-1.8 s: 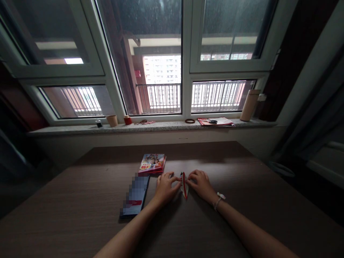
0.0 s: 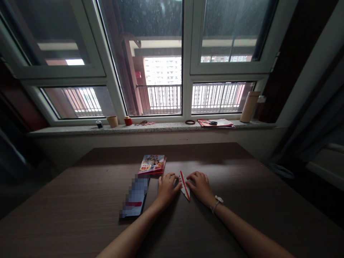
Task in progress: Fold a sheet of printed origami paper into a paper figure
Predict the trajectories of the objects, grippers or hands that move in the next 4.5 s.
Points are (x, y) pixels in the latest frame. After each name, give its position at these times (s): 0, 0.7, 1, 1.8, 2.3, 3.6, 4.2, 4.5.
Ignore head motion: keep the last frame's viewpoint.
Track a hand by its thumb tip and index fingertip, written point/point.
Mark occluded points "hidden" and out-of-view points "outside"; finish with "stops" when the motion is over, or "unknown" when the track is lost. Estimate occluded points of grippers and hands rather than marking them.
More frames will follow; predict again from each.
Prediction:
left hand: (180, 184)/(180, 178) (179, 183)/(181, 177) (181, 184)/(182, 183) (180, 191)/(183, 185) (180, 191)/(183, 189) (180, 191)/(181, 188) stops
right hand: (187, 181)/(186, 180) (188, 181)/(188, 181) (187, 183)/(186, 182) (186, 188)/(183, 188) (186, 190)/(183, 189) (187, 190)/(184, 191) (187, 190)/(187, 189) (187, 190)/(189, 189)

